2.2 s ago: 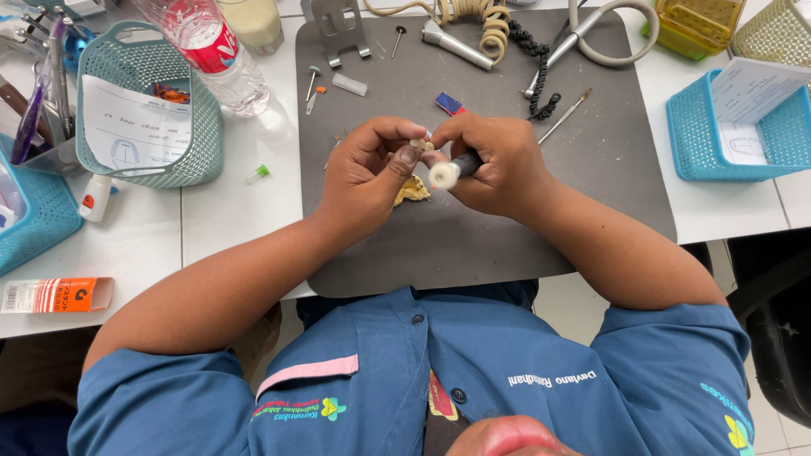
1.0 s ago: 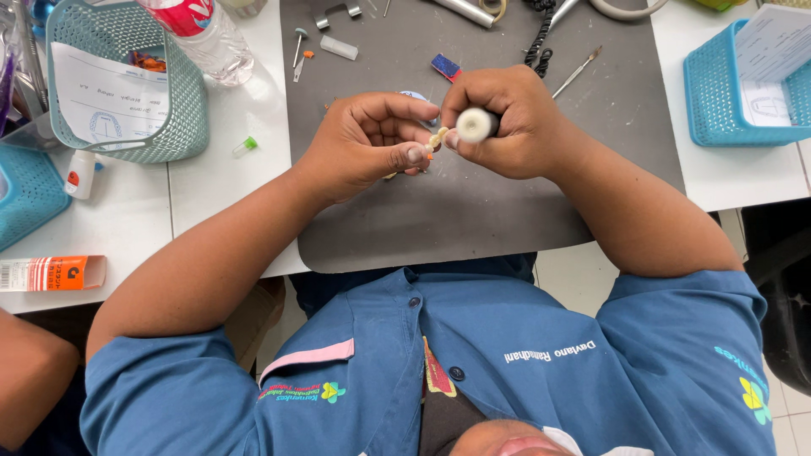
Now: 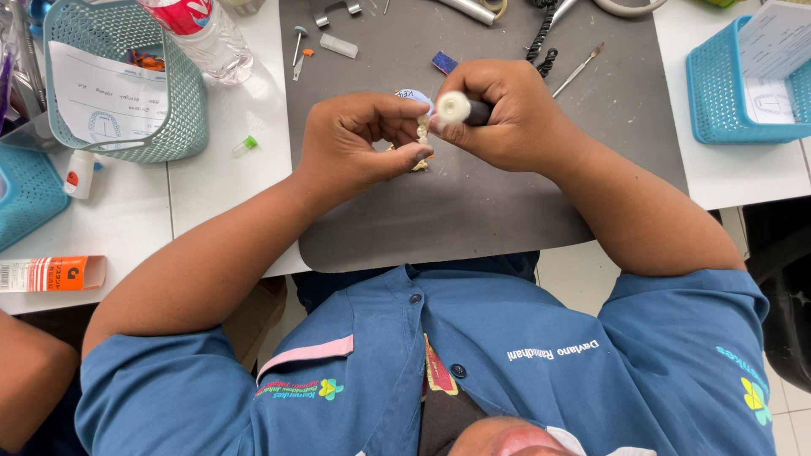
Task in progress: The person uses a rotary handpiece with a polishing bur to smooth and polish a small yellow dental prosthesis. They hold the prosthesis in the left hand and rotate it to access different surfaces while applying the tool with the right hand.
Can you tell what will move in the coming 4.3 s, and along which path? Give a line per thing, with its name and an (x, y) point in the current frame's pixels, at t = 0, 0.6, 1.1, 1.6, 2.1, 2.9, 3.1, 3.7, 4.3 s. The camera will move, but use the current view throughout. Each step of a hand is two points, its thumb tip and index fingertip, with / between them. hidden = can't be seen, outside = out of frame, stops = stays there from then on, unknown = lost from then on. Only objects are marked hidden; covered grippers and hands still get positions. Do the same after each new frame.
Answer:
small yellow dental prosthesis: (423, 130) (408, 129) (407, 137) (407, 140) (408, 140) (409, 141) (408, 140) (410, 142) hidden
black rotary handpiece with white polishing bur: (478, 113) (458, 121) (456, 126) stops
left hand: (425, 149)/(426, 110) (410, 138)/(405, 112) (414, 143)/(411, 115) (414, 146)/(411, 119) (415, 149)/(412, 123) stops
right hand: (435, 130)/(449, 118) (424, 155)/(475, 123) (428, 160)/(473, 126) stops

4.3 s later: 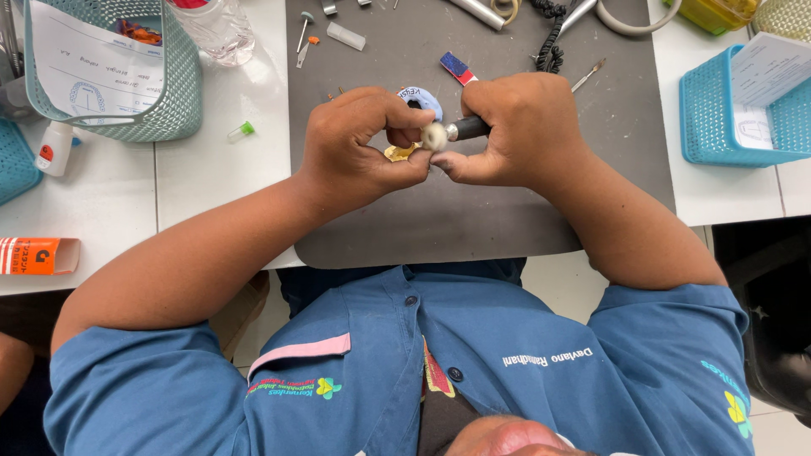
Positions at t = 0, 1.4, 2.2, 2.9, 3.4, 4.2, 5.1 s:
black rotary handpiece with white polishing bur: (470, 128) (469, 130) (489, 108) (470, 129) stops
right hand: (437, 161)/(487, 127) (439, 159)/(487, 127) (444, 145)/(496, 112) (431, 169)/(486, 135) stops

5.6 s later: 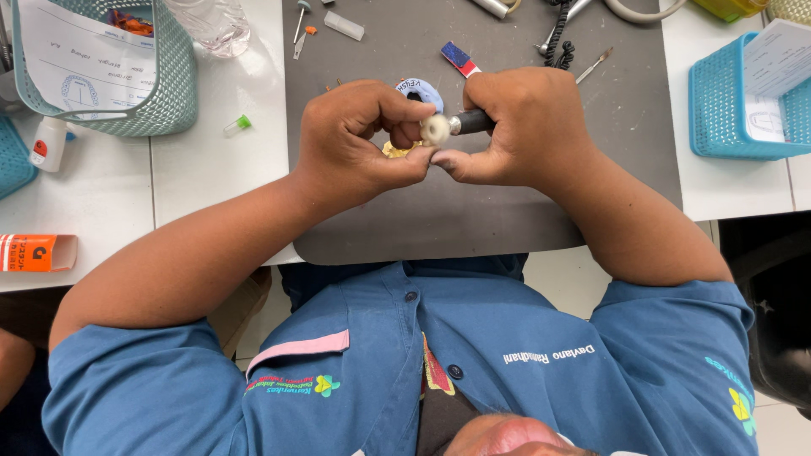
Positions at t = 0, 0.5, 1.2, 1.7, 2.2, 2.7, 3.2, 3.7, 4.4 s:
black rotary handpiece with white polishing bur: (471, 122) (471, 122) (494, 110) (495, 114) (489, 129) (482, 132) (480, 129) (499, 119) (471, 122)
left hand: (429, 144)/(427, 116) (430, 144)/(429, 115) (434, 151)/(430, 115) (435, 153)/(431, 118) (434, 152)/(428, 115) (436, 153)/(431, 119) (431, 153)/(424, 122) (429, 134)/(421, 99) (433, 131)/(430, 98)
right hand: (436, 164)/(488, 126) (437, 164)/(489, 126) (445, 148)/(495, 113) (449, 152)/(495, 118) (446, 169)/(496, 128) (441, 170)/(493, 131) (440, 171)/(491, 130) (447, 150)/(476, 107) (442, 134)/(442, 115)

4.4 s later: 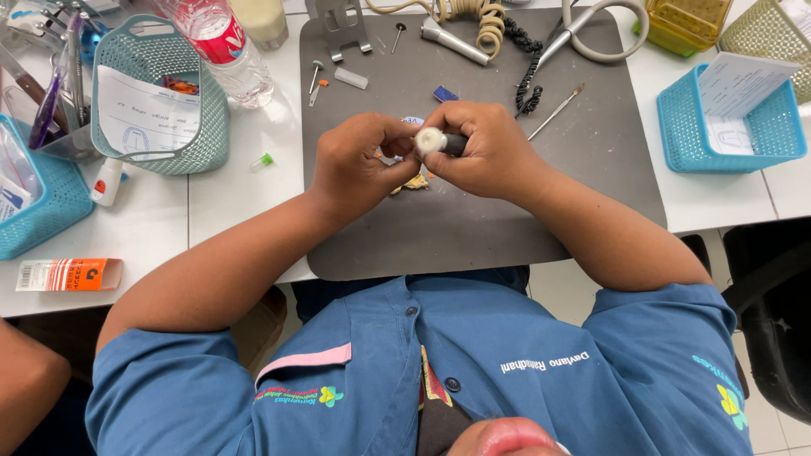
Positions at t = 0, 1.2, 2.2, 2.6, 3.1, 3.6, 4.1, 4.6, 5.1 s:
black rotary handpiece with white polishing bur: (452, 144) (453, 166) (478, 136) (474, 145) (467, 150) stops
left hand: (420, 153)/(415, 125) (418, 167)/(415, 161) (419, 169)/(411, 157) (419, 172)/(407, 160) stops
right hand: (428, 155)/(427, 140) (430, 184)/(437, 158) (432, 165)/(472, 135) (429, 177)/(479, 144) (425, 176)/(479, 150) stops

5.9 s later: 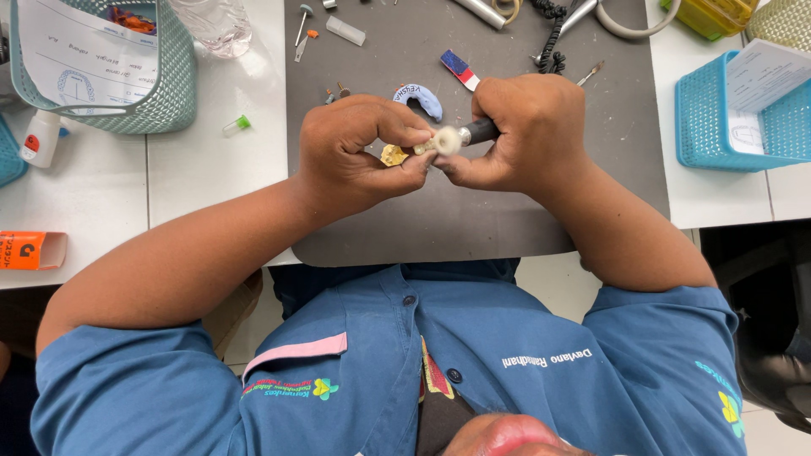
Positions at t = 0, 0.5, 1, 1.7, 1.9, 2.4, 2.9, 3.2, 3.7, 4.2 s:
small yellow dental prosthesis: (424, 147) (424, 147) (424, 147) (424, 147) (424, 148) (424, 132) (427, 126) stops
black rotary handpiece with white polishing bur: (482, 132) (481, 132) (483, 128) (483, 128) (482, 131) (510, 111) (488, 153) stops
left hand: (427, 154)/(418, 141) (425, 153)/(418, 141) (425, 152)/(416, 141) (426, 153)/(417, 143) (427, 155)/(418, 144) (425, 147)/(418, 127) (431, 138)/(426, 117) (430, 143)/(430, 114) (428, 140)/(427, 109) (427, 140)/(428, 118)
right hand: (431, 153)/(497, 127) (430, 154)/(495, 130) (432, 154)/(496, 128) (429, 155)/(493, 129) (429, 154)/(496, 130) (443, 136)/(497, 102) (442, 133)/(448, 110) (446, 132)/(452, 115) (446, 134)/(458, 118) (443, 140)/(454, 121)

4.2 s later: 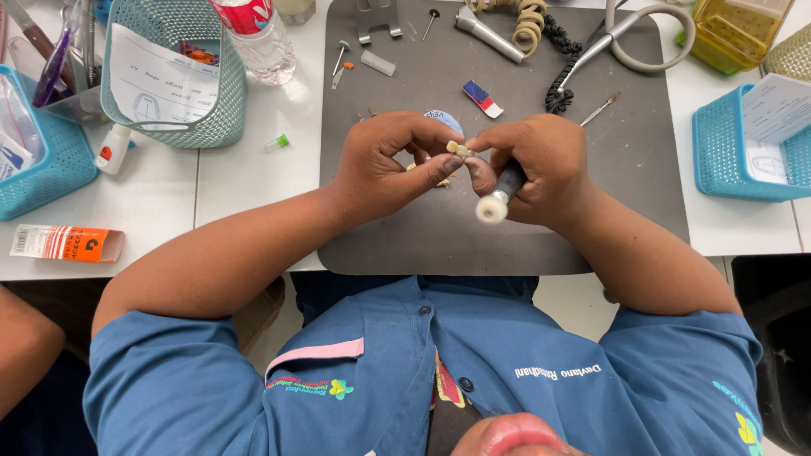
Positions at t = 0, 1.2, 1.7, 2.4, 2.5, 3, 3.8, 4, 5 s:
black rotary handpiece with white polishing bur: (511, 180) (504, 152) stops
right hand: (469, 164)/(479, 146) (451, 171)/(513, 151) (452, 173)/(514, 152) (453, 173)/(514, 152) (451, 171)/(510, 151) (454, 172)/(514, 151) (454, 167)/(514, 152) (455, 167)/(515, 153) (455, 174)/(512, 151)

